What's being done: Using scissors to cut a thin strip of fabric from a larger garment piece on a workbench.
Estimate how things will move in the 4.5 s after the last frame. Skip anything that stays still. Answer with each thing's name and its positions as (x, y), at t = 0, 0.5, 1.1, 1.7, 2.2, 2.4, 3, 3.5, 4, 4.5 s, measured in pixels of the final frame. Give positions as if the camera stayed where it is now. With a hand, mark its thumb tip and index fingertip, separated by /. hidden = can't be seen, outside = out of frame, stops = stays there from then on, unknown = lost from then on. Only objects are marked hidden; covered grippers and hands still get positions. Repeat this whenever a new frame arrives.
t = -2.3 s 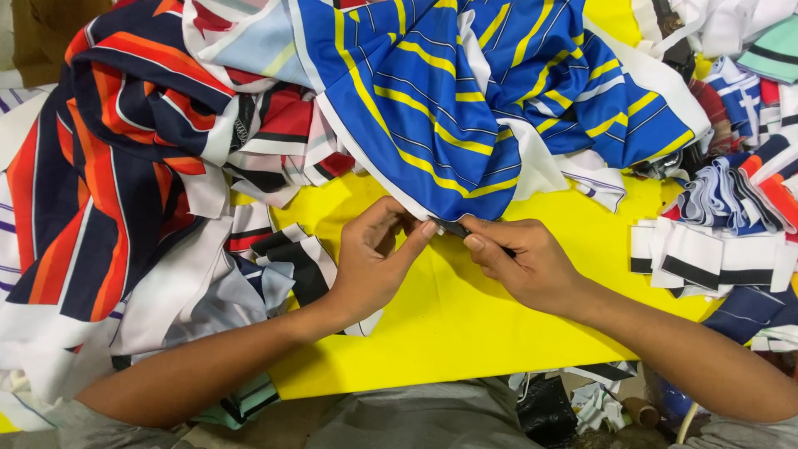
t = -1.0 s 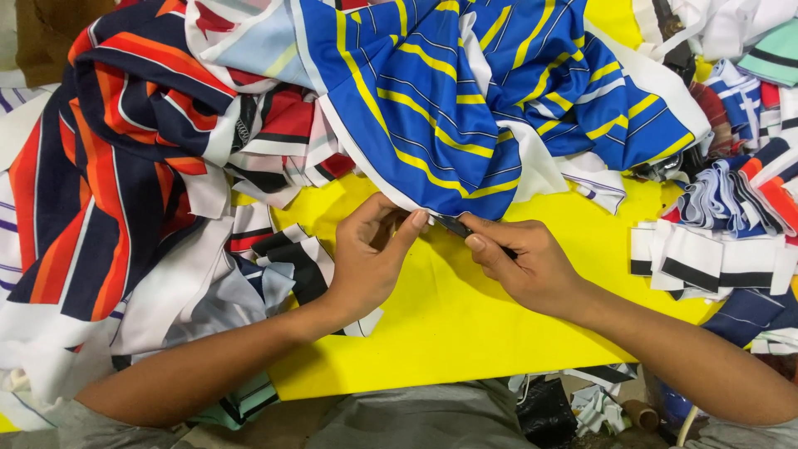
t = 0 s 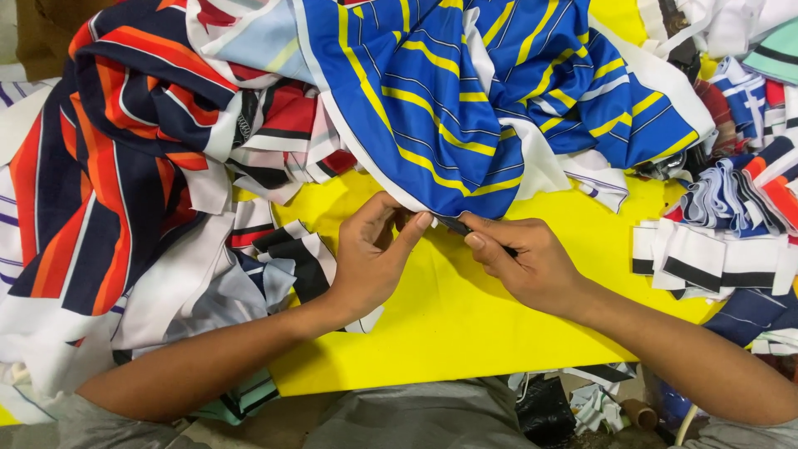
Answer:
left hand: (427, 218)/(427, 192) (431, 219)/(429, 196) (431, 220)/(432, 203) (435, 222)/(436, 206) (435, 226)/(433, 199) (436, 227)/(435, 198) (429, 221)/(433, 198) (429, 221)/(434, 193) stops

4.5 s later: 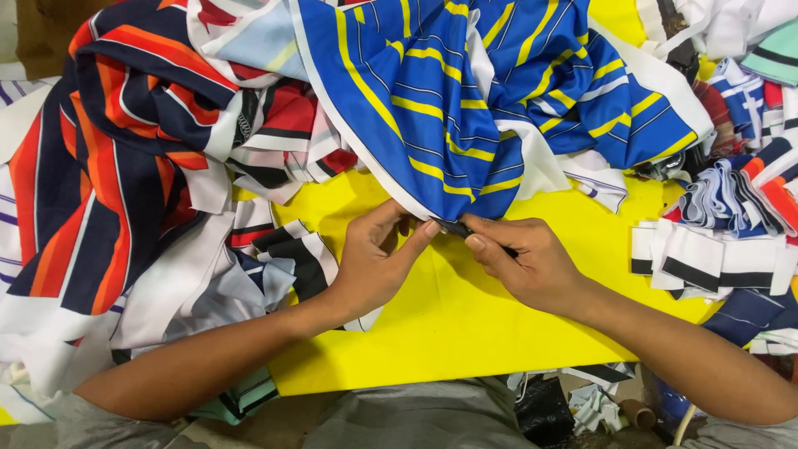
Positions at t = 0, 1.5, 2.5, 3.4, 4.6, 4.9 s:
left hand: (435, 226)/(435, 189) (441, 230)/(439, 187) (426, 219)/(434, 202) (435, 231)/(443, 205) (428, 221)/(435, 210) (427, 219)/(435, 204)

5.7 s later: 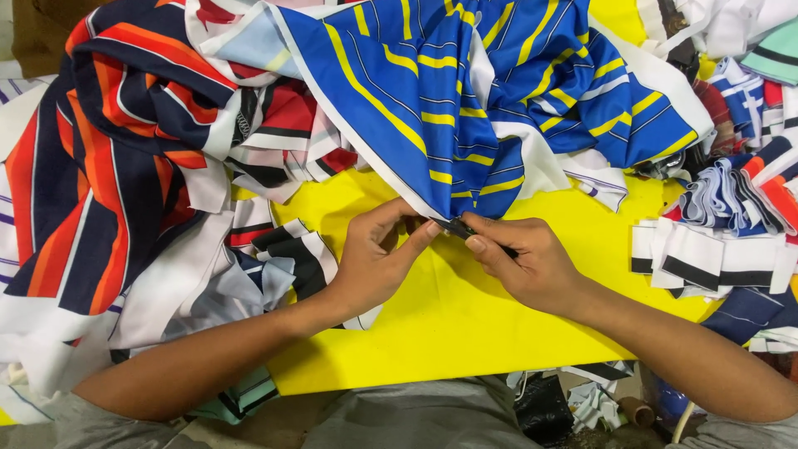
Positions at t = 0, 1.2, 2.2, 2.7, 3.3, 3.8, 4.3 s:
small black scissors (thread snips): (464, 229) (463, 232) (464, 228) (463, 228) (464, 229) (468, 230) (549, 191)
left hand: (436, 226)/(444, 201) (435, 231)/(444, 200) (438, 231)/(444, 210) (420, 209)/(427, 211) (431, 222)/(437, 199) (433, 230)/(441, 194) (451, 268)/(463, 225)
right hand: (475, 238)/(450, 210) (476, 241)/(450, 212) (480, 234)/(457, 207) (476, 234)/(454, 205) (476, 237)/(452, 210) (477, 241)/(449, 218) (478, 235)/(530, 214)

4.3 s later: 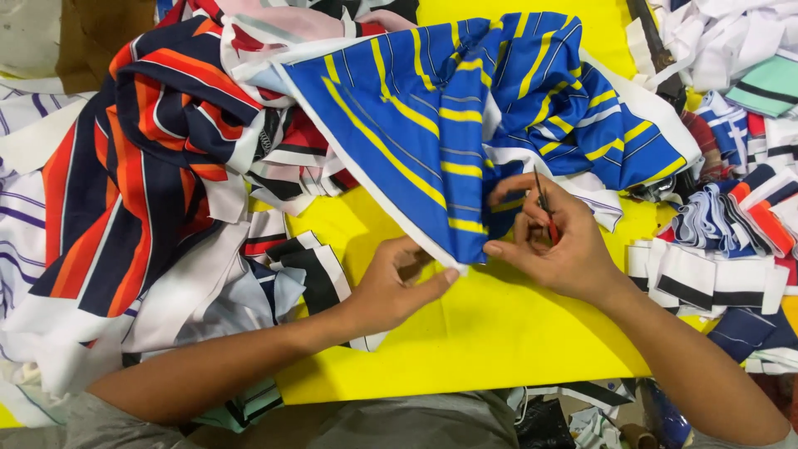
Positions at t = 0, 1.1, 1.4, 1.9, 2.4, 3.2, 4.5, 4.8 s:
small black scissors (thread snips): (546, 210) (538, 231) (541, 216) (509, 252) (472, 238) (470, 244) stops
left hand: (455, 280)/(467, 240) (444, 216)/(399, 163) (437, 216)/(433, 195) (441, 227)/(433, 197) (442, 229)/(435, 186) (444, 238)/(435, 189) (452, 248)/(441, 196) (455, 251)/(445, 198)
right hand: (481, 249)/(529, 231) (483, 242)/(527, 245) (491, 227)/(520, 229) (502, 265)/(497, 279) (486, 248)/(465, 264) (478, 252)/(449, 236) (473, 259)/(450, 250) (473, 256)/(450, 255)

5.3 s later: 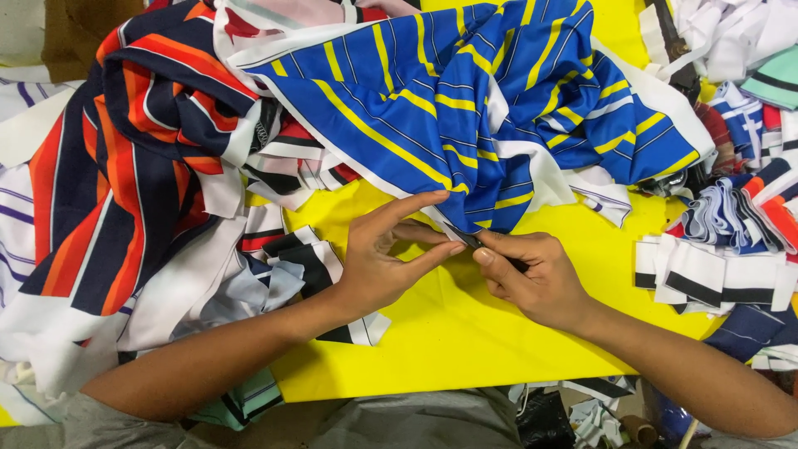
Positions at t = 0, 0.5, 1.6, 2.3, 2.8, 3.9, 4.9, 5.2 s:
right hand: (480, 254)/(456, 252) (482, 252)/(454, 247) (484, 249)/(459, 238) (491, 246)/(464, 227) stops

